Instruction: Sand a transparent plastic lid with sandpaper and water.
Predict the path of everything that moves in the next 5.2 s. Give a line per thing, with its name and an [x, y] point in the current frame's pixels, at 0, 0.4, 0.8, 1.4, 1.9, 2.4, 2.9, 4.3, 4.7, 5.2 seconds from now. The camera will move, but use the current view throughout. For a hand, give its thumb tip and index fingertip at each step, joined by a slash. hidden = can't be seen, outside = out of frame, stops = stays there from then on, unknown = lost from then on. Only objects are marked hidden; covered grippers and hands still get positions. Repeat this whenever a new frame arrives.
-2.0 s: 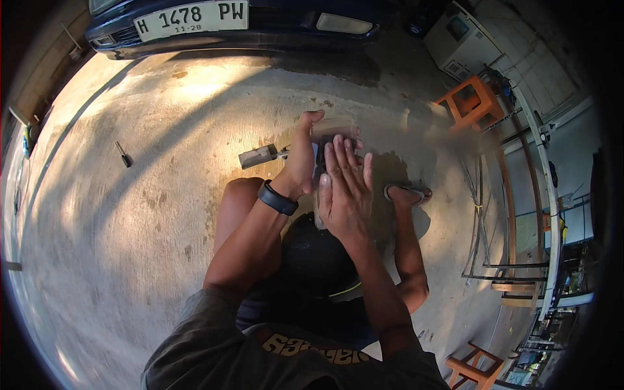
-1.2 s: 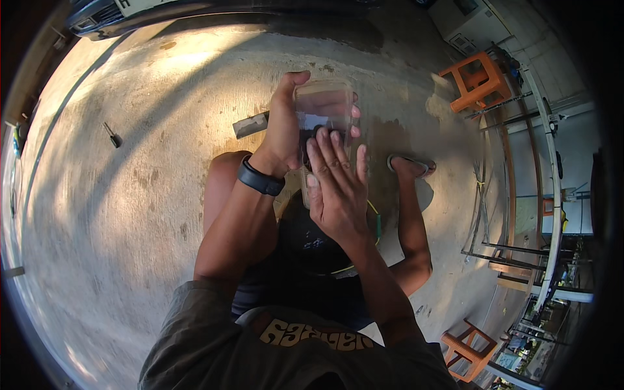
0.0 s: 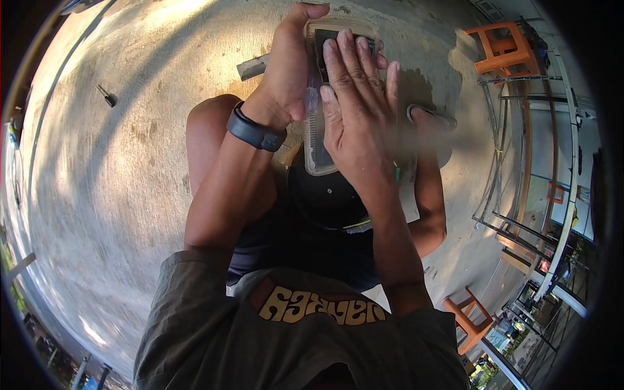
transparent plastic lid: [337, 93] [326, 70] [342, 94] [338, 97] [324, 90] [318, 164] [323, 164] [331, 182] [333, 178] [359, 95]
small dark sandpaper piece: [339, 51] [325, 107] [350, 74] [351, 86] [351, 148] [349, 174] hidden [379, 167] [376, 181] [378, 145]
left hand: outside/[363, 29] outside/[375, 33] [338, 2]/[386, 38] [331, 6]/[382, 43] [323, 19]/[362, 56] [326, 157]/[332, 155] [324, 165]/[325, 160] [326, 175]/[333, 181] [335, 195]/[340, 188] [355, 105]/[370, 102]
right hand: [320, 107]/[317, 64] [320, 122]/[321, 82] [337, 107]/[336, 70] [334, 103]/[344, 67] [318, 186]/[323, 168] [352, 167]/[343, 167] [358, 156]/[347, 156] [391, 175]/[374, 168] [382, 192]/[370, 190] [323, 175]/[322, 174]

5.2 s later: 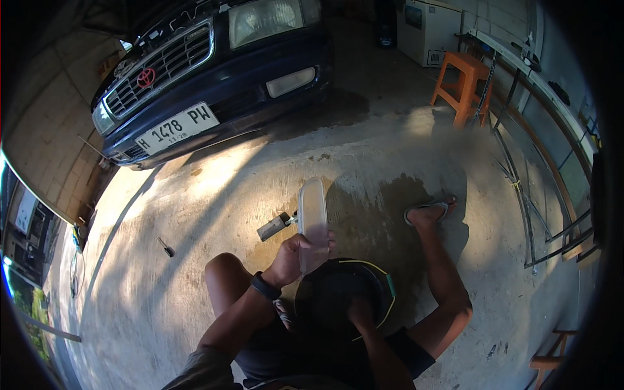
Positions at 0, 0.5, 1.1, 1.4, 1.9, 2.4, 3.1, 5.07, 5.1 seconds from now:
transparent plastic lid: [313, 226] [314, 202] [293, 196] [291, 188] [291, 187] [276, 187] [281, 191] [255, 206] [259, 205]
small dark sandpaper piece: [354, 258] [312, 211] [297, 223] [300, 224] [301, 222] [285, 223] [279, 211] [368, 259] [358, 253]
left hand: [307, 235]/[329, 227] [280, 186]/[331, 198] [270, 192]/[310, 192] [272, 185]/[313, 182] [272, 183]/[311, 181] [258, 185]/[301, 181] [249, 186]/[296, 181] [224, 190]/[270, 175] [229, 188]/[274, 175]
right hand: [349, 301]/[350, 300] [309, 237]/[310, 216] [294, 245]/[294, 220] [303, 241]/[304, 216] [305, 243]/[304, 218] [295, 239]/[292, 214] [284, 244]/[279, 219] [351, 260]/[351, 255] [344, 254]/[345, 246]

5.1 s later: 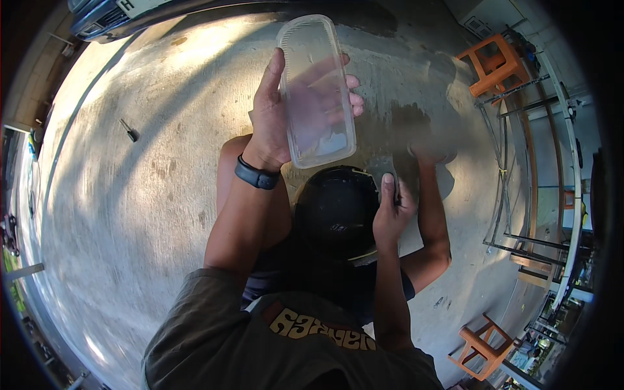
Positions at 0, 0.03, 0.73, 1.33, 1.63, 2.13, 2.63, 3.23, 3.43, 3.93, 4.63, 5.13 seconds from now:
transparent plastic lid: [317, 92] [321, 92] [332, 102] [312, 93] [306, 93] [303, 88] [318, 98] [306, 95] [326, 104] [344, 105] [309, 103] [292, 102]
small dark sandpaper piece: [395, 187] [395, 180] [343, 104] [318, 141] [321, 128] [353, 158] [374, 179] [328, 134] [343, 112] [350, 106] [323, 138] [309, 133]
left hand: [278, 58]/[349, 61] [286, 57]/[351, 62] [310, 66]/[330, 54] [308, 69]/[321, 52] [306, 76]/[314, 56] [263, 58]/[311, 43] [262, 54]/[345, 70] [265, 56]/[340, 75] [270, 57]/[346, 72] [277, 56]/[356, 74] [258, 47]/[343, 57] [245, 46]/[327, 50]
right hand: [377, 182]/[377, 176] [380, 177]/[381, 167] [316, 151]/[320, 111] [314, 167]/[318, 129] [314, 156]/[317, 120] [339, 213]/[342, 202] [368, 187]/[368, 175] [322, 164]/[330, 128] [332, 153]/[339, 116] [332, 152]/[337, 115] [317, 169]/[319, 132] [304, 162]/[308, 126]

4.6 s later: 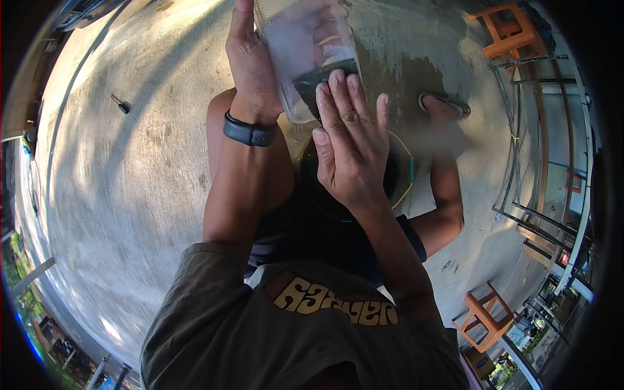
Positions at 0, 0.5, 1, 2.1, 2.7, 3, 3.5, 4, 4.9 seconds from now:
transparent plastic lid: [307, 44] [286, 43] [293, 47] [286, 37] [296, 43] [305, 46] [323, 42] [303, 41] [305, 58]
small dark sandpaper piece: [327, 85] [309, 79] [311, 59] [313, 65] [317, 12] [316, 13] [337, 23] [314, 38] hidden
left hand: outside outside outside outside outside [228, 3]/outside outside outside/[331, 3] outside
right hand: [321, 121]/[321, 78] [304, 113]/[308, 71] [313, 101]/[309, 57] [303, 100]/[313, 57] [304, 75]/[310, 24] [298, 80]/[312, 28] [320, 64]/[332, 17] [309, 72]/[315, 27] [345, 170]/[350, 152]

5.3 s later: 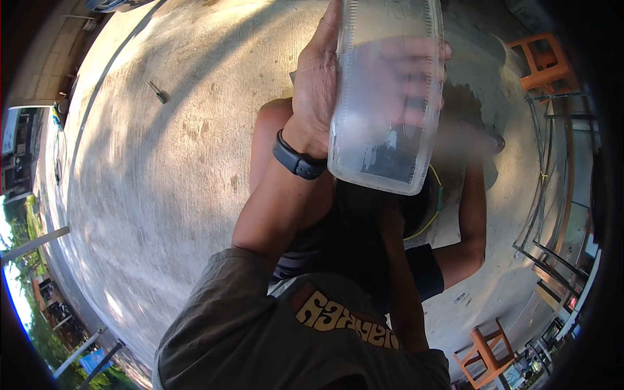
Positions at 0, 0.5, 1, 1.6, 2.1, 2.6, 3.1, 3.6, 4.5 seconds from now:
transparent plastic lid: [388, 90] [399, 96] [400, 99] [408, 102] [420, 98] [421, 90] [388, 92] [387, 94] [395, 78]
left hand: [320, 2]/[438, 34] [298, 7]/[427, 36] [283, 14]/[404, 21] [369, 63]/[344, 5] [320, 16]/[416, 42] [306, 16]/[394, 58] [337, 48]/outside [325, 34]/outside [336, 51]/outside
right hand: [379, 209]/[382, 201] [376, 213]/[380, 212] [377, 212]/[378, 207] [377, 214]/[378, 211] [377, 216]/[377, 213] stops

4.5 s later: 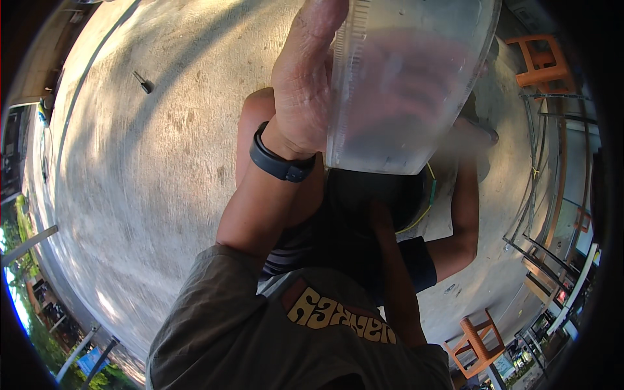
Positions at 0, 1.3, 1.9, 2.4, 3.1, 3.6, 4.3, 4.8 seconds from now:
transparent plastic lid: [409, 73] [393, 76] [361, 78] [361, 74] [356, 70] [356, 58] [341, 47] [323, 35]
small dark sandpaper piece: hidden hidden hidden hidden hidden [375, 176] [403, 81] [404, 62]
left hand: [348, 38]/outside outside/[425, 39] [298, 30]/[367, 35] [300, 38]/[359, 30] [286, 21]/[359, 15] outside/[377, 9] [271, 25]/[336, 14] [232, 25]/outside
right hand: [363, 206]/[364, 206] [362, 210]/[362, 207] [361, 206]/[362, 204] [361, 206]/[362, 205] [362, 205]/[363, 204] [380, 183]/[377, 179] [383, 127]/[399, 89] [389, 103]/[397, 65]

